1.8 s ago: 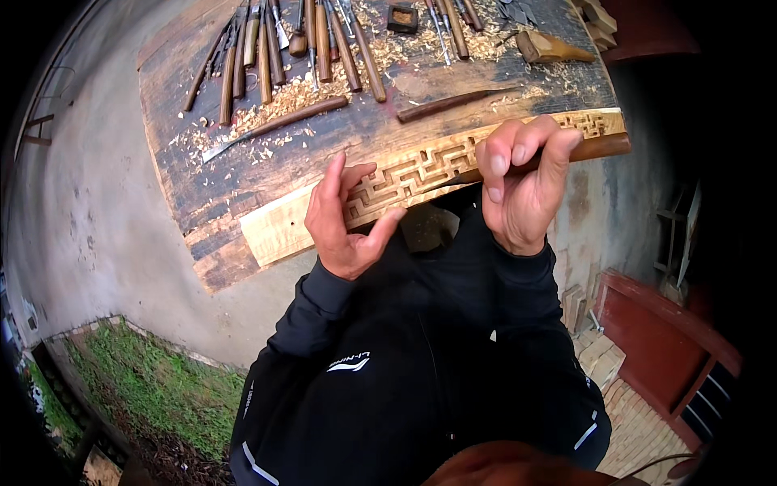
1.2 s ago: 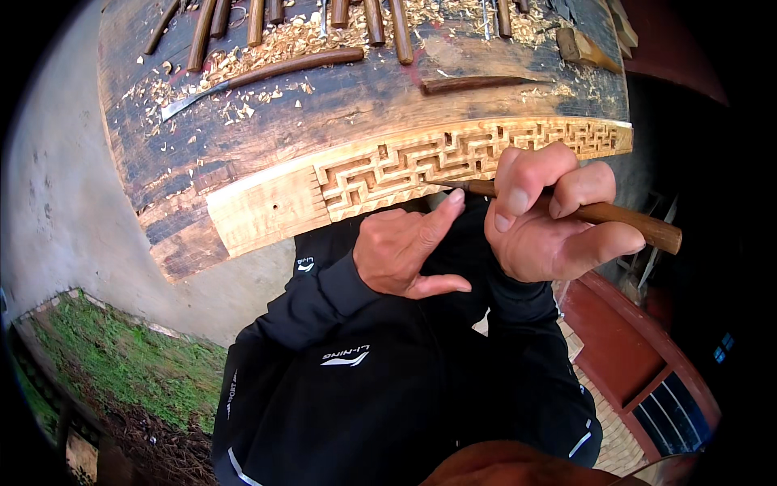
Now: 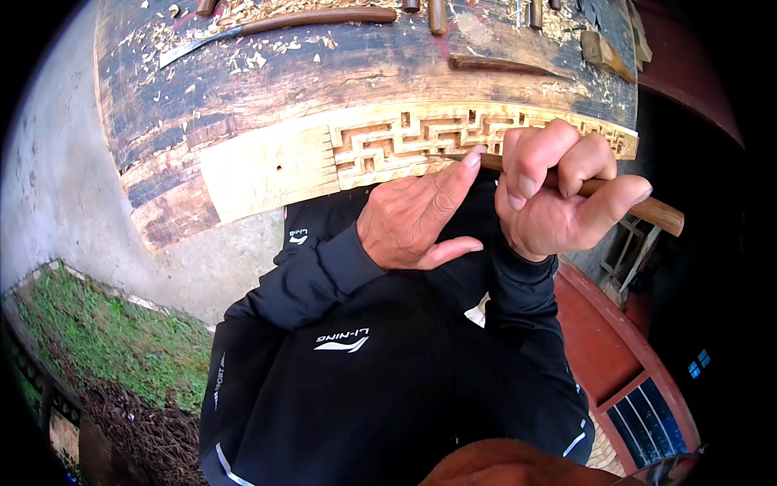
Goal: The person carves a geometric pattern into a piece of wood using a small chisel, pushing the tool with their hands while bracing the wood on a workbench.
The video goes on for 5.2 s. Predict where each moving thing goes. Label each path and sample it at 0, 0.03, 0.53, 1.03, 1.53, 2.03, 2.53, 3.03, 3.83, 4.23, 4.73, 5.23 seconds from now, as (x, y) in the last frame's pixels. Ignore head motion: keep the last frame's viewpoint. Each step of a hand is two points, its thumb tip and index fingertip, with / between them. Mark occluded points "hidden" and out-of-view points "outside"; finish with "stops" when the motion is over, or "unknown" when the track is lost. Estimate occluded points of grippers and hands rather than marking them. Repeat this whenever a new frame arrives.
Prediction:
small wooden-handled chisel: (556, 179) (555, 179) (554, 176) (556, 178) (552, 188) (543, 207) (549, 189) (548, 183) (540, 203) (544, 198) (538, 192) (545, 190)
left hand: (477, 243)/(475, 150) (477, 243)/(475, 151) (475, 244)/(472, 149) (475, 242)/(473, 150) (471, 241)/(468, 151) (465, 240)/(466, 157) (470, 239)/(473, 152) (469, 235)/(463, 148) (463, 228)/(469, 156) (463, 229)/(468, 153) (461, 214)/(457, 137) (478, 218)/(484, 140)
right hand: (655, 198)/(567, 190) (655, 198)/(567, 190) (656, 195)/(567, 189) (659, 201)/(567, 191) (646, 206)/(555, 197) (635, 237)/(546, 223) (647, 206)/(562, 200) (641, 181)/(549, 192) (641, 252)/(546, 224) (641, 219)/(544, 214) (614, 190)/(530, 203) (664, 238)/(585, 216)

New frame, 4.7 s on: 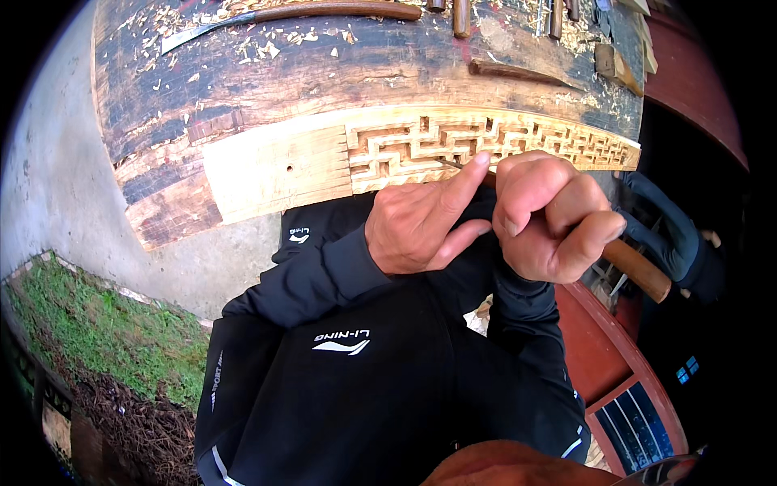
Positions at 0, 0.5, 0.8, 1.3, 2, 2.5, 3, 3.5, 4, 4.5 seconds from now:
small wooden-handled chisel: (555, 214) (560, 212) (565, 220) (561, 214) (549, 225) (547, 243) (542, 248) (550, 220) (523, 278) (522, 271)
left hand: (474, 226)/(480, 154) (490, 230)/(507, 160) (488, 231)/(505, 162) (485, 231)/(494, 163) (483, 229)/(488, 178) (483, 238)/(497, 189) (484, 238)/(489, 185) (478, 210)/(482, 169) (464, 206)/(469, 190) (454, 195)/(474, 181)
right hand: (627, 223)/(548, 226) (666, 265)/(597, 241) (665, 294)/(586, 248) (661, 299)/(572, 239) (643, 291)/(561, 250) (619, 342)/(554, 270) (598, 332)/(533, 270) (598, 248)/(540, 235) (563, 387)/(525, 311) (552, 369)/(508, 297)

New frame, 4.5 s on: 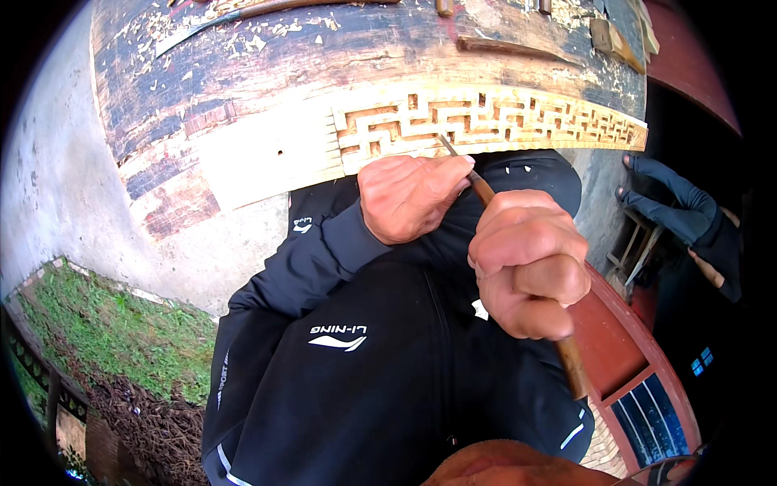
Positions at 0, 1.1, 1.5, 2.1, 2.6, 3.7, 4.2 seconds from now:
small wooden-handled chisel: (522, 249) (520, 243) (520, 241) (542, 222) (537, 230) (539, 226) (530, 241)
left hand: (451, 176)/(467, 158) (446, 173)/(470, 153) (448, 173)/(468, 152) (451, 171)/(463, 136) (458, 174)/(469, 150) (455, 172)/(473, 150) (452, 179)/(481, 159)
right hand: (556, 355)/(507, 276) (556, 343)/(508, 268) (554, 338)/(507, 264) (601, 238)/(525, 228) (600, 267)/(528, 249) (600, 270)/(536, 248) (591, 342)/(528, 279)

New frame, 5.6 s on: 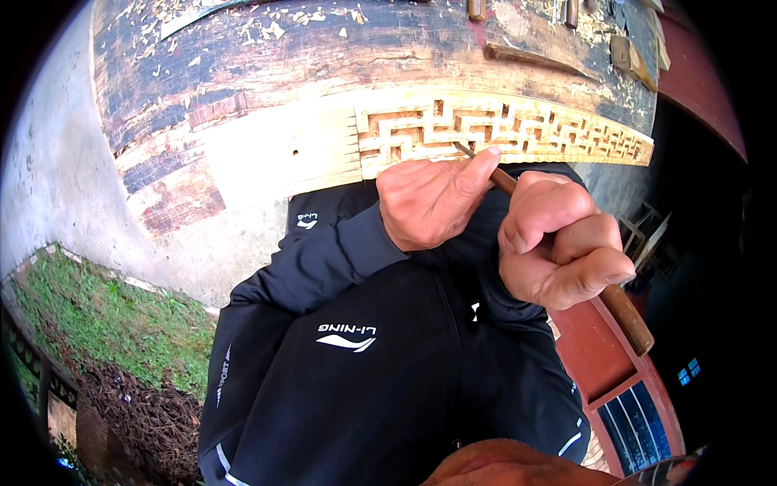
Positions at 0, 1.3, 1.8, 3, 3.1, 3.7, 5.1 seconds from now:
small wooden-handled chisel: (562, 233) (569, 236) (573, 234) (565, 229) (564, 234) (616, 187) (584, 224)
left hand: (465, 175)/(492, 143) (476, 186)/(498, 151) (481, 187)/(503, 152) (471, 178)/(494, 146) (471, 181)/(496, 153) (440, 167)/(422, 78) (420, 155)/(405, 63)
right hand: (626, 284)/(550, 251) (662, 293)/(576, 268) (659, 300)/(579, 268) (638, 290)/(561, 250) (636, 324)/(570, 268) (707, 273)/(652, 194) (648, 293)/(577, 242)

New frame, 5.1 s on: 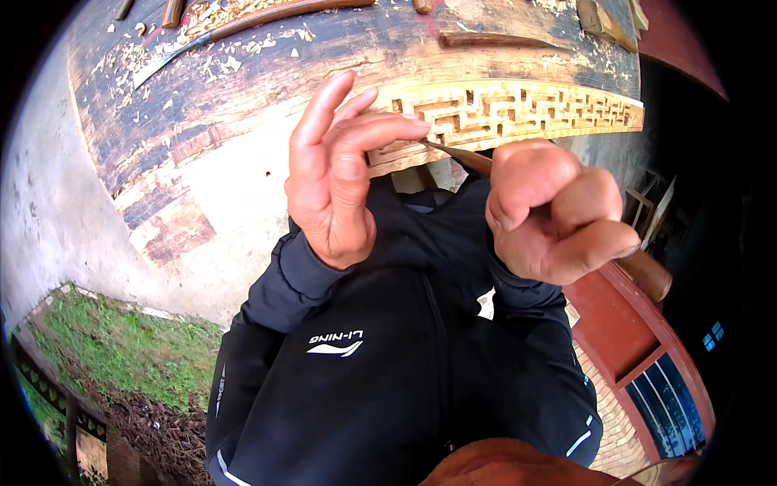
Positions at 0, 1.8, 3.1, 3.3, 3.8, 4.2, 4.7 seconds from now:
small wooden-handled chisel: (552, 202) (573, 192) (555, 179) (553, 180) (551, 178) (556, 173) (556, 172)
left hand: (360, 163)/(339, 75) (464, 184)/(479, 129) (466, 183)/(466, 131) (465, 183)/(466, 132) (466, 183)/(467, 129) stops
right hand: (638, 269)/(550, 223) (658, 265)/(610, 208) (660, 233)/(575, 216) (660, 224)/(567, 217) (669, 219)/(573, 216) (667, 211)/(578, 209) (678, 195)/(583, 208)

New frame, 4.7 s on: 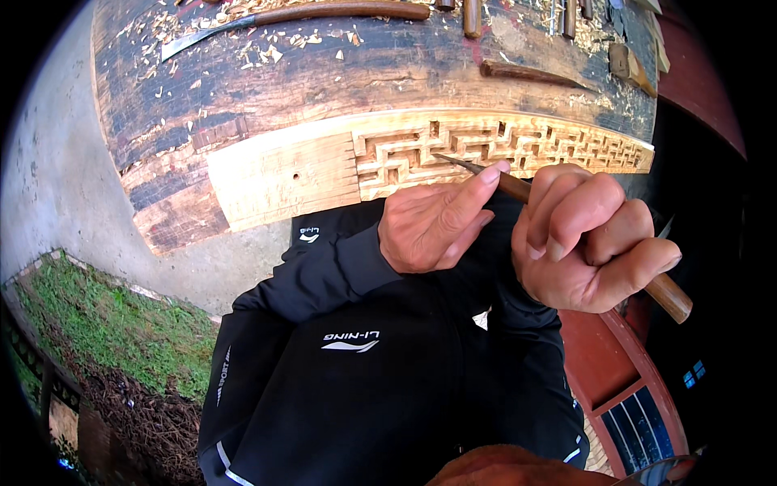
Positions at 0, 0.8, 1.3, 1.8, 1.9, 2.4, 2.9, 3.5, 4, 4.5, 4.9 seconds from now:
small wooden-handled chisel: (568, 220) (556, 232) (561, 240) (564, 227) (563, 227) (568, 218) (545, 248) (550, 255) (524, 270) (570, 249) (575, 228)
left hand: (478, 210)/(494, 164) (476, 209)/(477, 167) (475, 205)/(492, 176) (473, 207)/(490, 172) (473, 208)/(490, 173) (475, 207)/(491, 167) (468, 211)/(478, 177) (467, 209)/(493, 185) (467, 209)/(473, 179) (479, 217)/(505, 179) (482, 210)/(501, 164)
right hand: (677, 261)/(590, 261) (631, 288)/(537, 260) (648, 320)/(575, 275) (657, 277)/(588, 268) (661, 278)/(589, 267) (669, 246)/(597, 255) (609, 329)/(530, 270) (607, 337)/(558, 292) (578, 352)/(514, 280) (627, 321)/(599, 267) (659, 275)/(590, 252)

